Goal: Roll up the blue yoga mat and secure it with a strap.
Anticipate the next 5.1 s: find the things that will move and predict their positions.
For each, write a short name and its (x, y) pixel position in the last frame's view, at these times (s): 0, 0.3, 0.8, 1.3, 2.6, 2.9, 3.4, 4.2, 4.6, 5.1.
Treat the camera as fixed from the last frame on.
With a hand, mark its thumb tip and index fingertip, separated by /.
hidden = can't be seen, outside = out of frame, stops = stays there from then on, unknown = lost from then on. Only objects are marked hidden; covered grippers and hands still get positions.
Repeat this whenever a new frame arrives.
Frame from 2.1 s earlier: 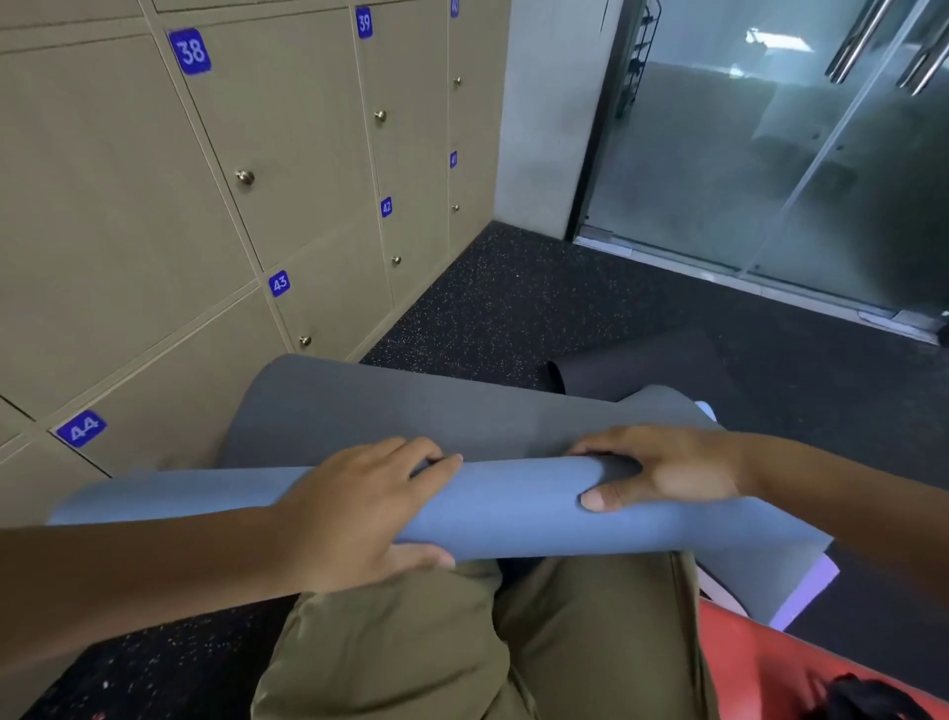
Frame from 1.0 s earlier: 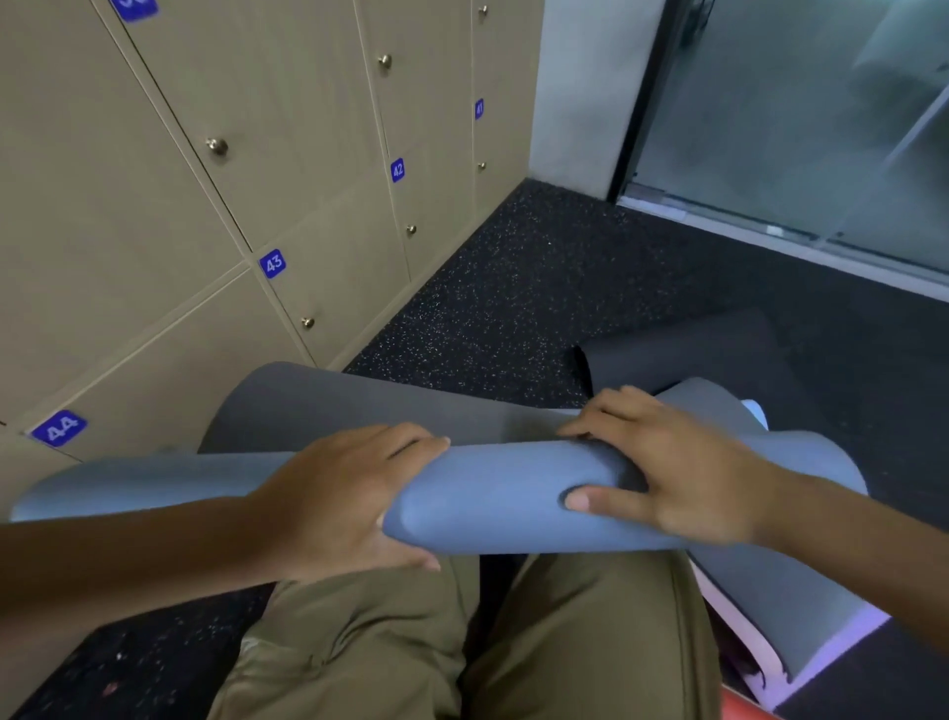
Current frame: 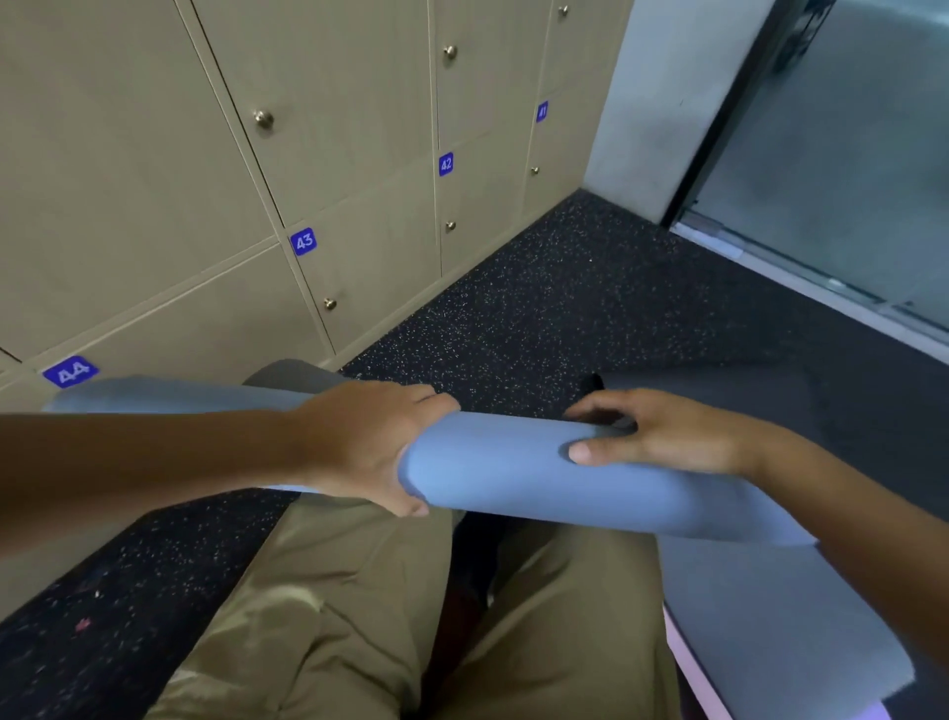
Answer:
blue yoga mat: (474, 463) (496, 447) (471, 414) (458, 332) (375, 591) outside outside outside outside (450, 702)
left hand: (426, 515)/(454, 424) (439, 482)/(459, 425) (427, 463)/(455, 366) (422, 348)/(430, 295) outside/(218, 416) outside outside outside outside/(400, 654) outside/(427, 615)
right hand: (569, 458)/(556, 421) (582, 531)/(564, 403) (585, 458)/(553, 420) (581, 382)/(570, 267) outside outside outside outside outside outside/(565, 677)

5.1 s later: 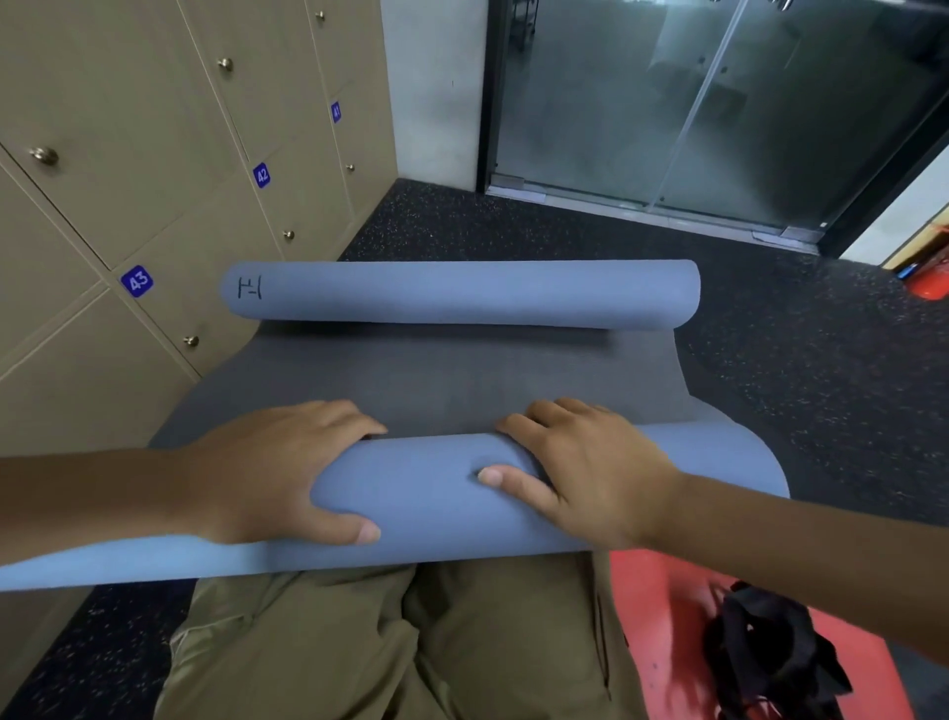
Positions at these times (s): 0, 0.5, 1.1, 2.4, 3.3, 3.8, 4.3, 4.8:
blue yoga mat: (430, 475) (426, 441) (417, 394) (417, 353) (417, 270) (409, 341) (392, 601) (400, 600)
left hand: (374, 534)/(393, 447) (386, 526)/(394, 417) (397, 418)/(392, 360) (419, 409)/(399, 329) (360, 312)/(383, 193) (291, 390)/(328, 212) (255, 707)/(308, 508) (286, 719)/(377, 515)
right hand: (485, 468)/(501, 442) (469, 400)/(497, 402) (469, 373)/(501, 385) (462, 288)/(491, 321) (501, 309)/(483, 199) (541, 413)/(504, 220) outside/(491, 519) outside/(471, 522)

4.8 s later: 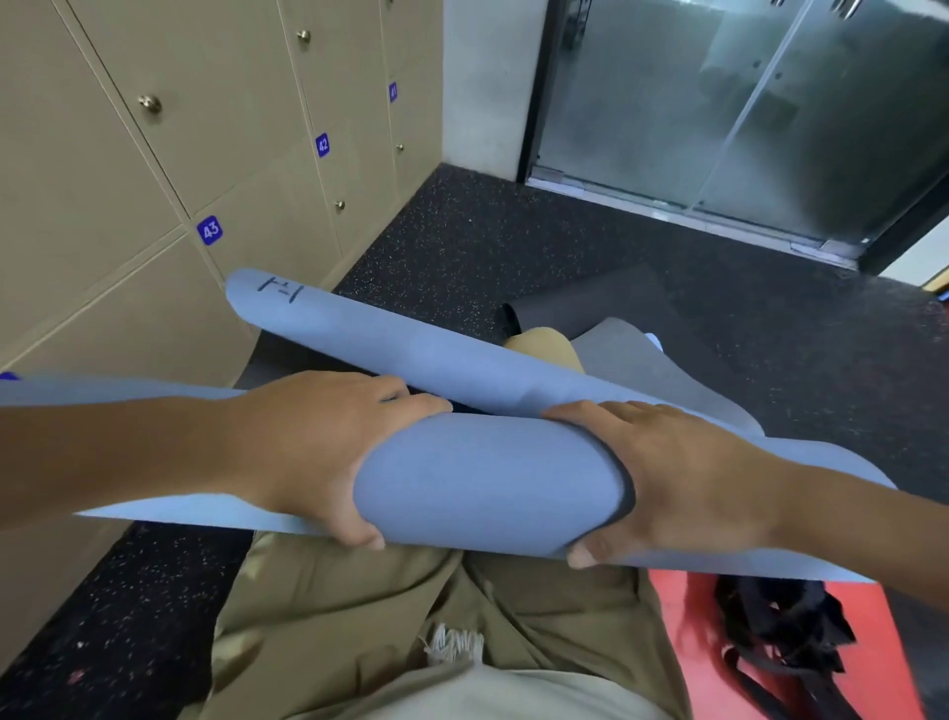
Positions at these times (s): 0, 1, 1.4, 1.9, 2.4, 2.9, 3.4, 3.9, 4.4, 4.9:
blue yoga mat: (474, 475) (504, 411) (499, 393) (494, 361) (497, 340) (500, 313) (499, 293) (513, 285) (543, 225) (559, 97)
left hand: (378, 554)/(452, 414) (459, 441)/(484, 368) (457, 406)/(458, 340) (464, 399)/(462, 306) (463, 387)/(473, 288) (489, 363)/(493, 273) (479, 336)/(496, 257) (500, 335)/(530, 236) (520, 279)/(515, 198) (535, 172)/(509, 86)
right hand: (568, 566)/(537, 421) (572, 356)/(551, 333) (572, 353)/(561, 352) (566, 309)/(571, 318) (555, 288)/(573, 296) (546, 263)/(558, 295) (542, 270)/(557, 248) (571, 322)/(551, 262) (571, 216)/(608, 166) (621, 3)/outside

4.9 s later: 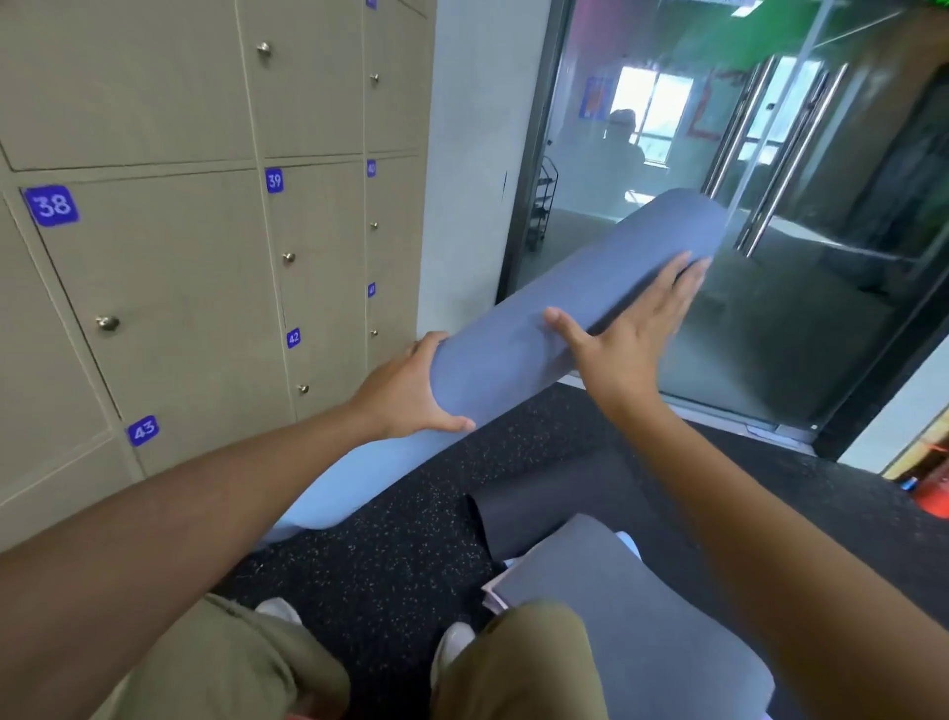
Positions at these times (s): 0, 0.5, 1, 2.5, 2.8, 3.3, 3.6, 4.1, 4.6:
blue yoga mat: (497, 364) (440, 362) (390, 434) (410, 527) (414, 527) (421, 525) (428, 532) (450, 559) (479, 608)
left hand: (476, 427)/(452, 342) (430, 426)/(414, 351) (339, 453)/(345, 406) (449, 489)/(457, 434) (462, 480)/(463, 430) (466, 460)/(458, 421) (432, 519)/(455, 437) (475, 542)/(499, 468) (548, 589)/(573, 511)
right hand: (547, 303)/(680, 259) (497, 295)/(530, 277) (378, 437)/(433, 373) (387, 555)/(438, 480) (390, 549)/(444, 484) (395, 552)/(445, 486) (402, 565)/(443, 494) (518, 563)/(532, 501) outside

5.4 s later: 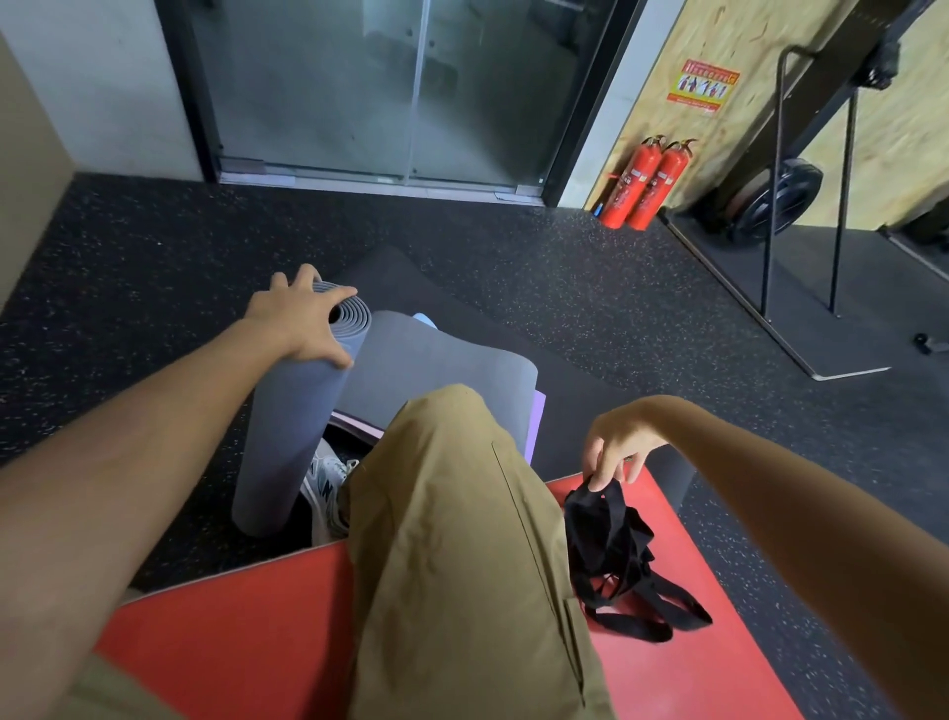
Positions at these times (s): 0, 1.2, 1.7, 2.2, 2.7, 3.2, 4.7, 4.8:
blue yoga mat: (294, 411) (245, 413) (234, 412) (223, 409) (179, 410) (116, 400) (91, 415) (105, 414)
black elastic strap: (598, 497) (495, 323) (450, 318) (390, 267) (282, 310) (191, 328) (134, 375) (149, 356)
left hand: (355, 365)/(356, 285) (299, 358)/(274, 274) (284, 358)/(258, 272) (278, 360)/(254, 275) (245, 390)/(207, 281) (186, 391)/(125, 271) (38, 359)/(37, 343) outside
right hand: (596, 490)/(591, 485) (514, 293)/(479, 300) (454, 318)/(440, 287) (374, 273)/(372, 240) (261, 364)/(271, 289) (199, 391)/(172, 306) (134, 421)/(90, 321) (147, 416)/(120, 320)

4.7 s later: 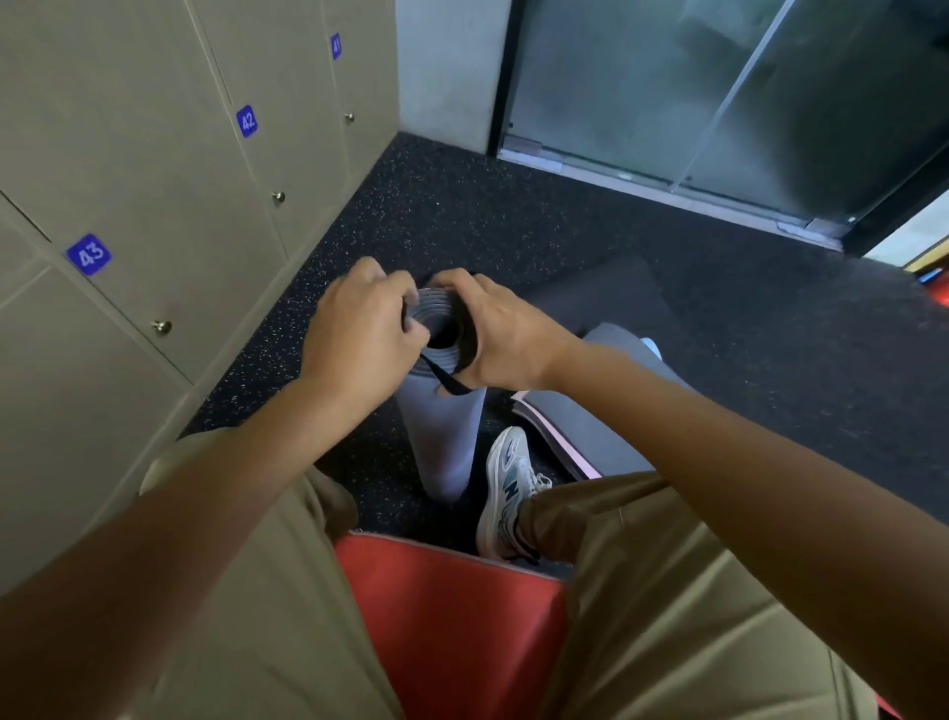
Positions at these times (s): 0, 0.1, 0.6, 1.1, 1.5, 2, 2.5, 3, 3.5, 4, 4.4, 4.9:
blue yoga mat: (442, 401) (445, 398) (457, 409) (465, 411) (460, 410) (459, 399) (467, 384) stops
black elastic strap: (452, 353) (466, 338) (471, 353) (461, 367) (430, 388) (437, 389) (436, 377) (459, 371) (475, 376) (462, 357) (459, 364) (469, 391)
left hand: (397, 317)/(400, 303) (371, 308)/(364, 308) (477, 332)/(451, 325) (399, 327)/(403, 311) (386, 371)/(398, 311) (391, 364)/(409, 310) (383, 352)/(403, 307) (398, 363)/(416, 306) (413, 365)/(430, 305) (410, 342)/(418, 278) (418, 347)/(429, 284) (427, 385)/(436, 273)
right hand: (439, 396)/(435, 291) (450, 394)/(454, 295) (450, 395)/(443, 303) (446, 408)/(435, 295) (451, 404)/(449, 292) (460, 394)/(489, 288) (463, 380)/(492, 292) (518, 408)/(517, 301) (552, 356)/(537, 287) (492, 364)/(502, 267) (479, 362)/(491, 271) (485, 384)/(506, 266)

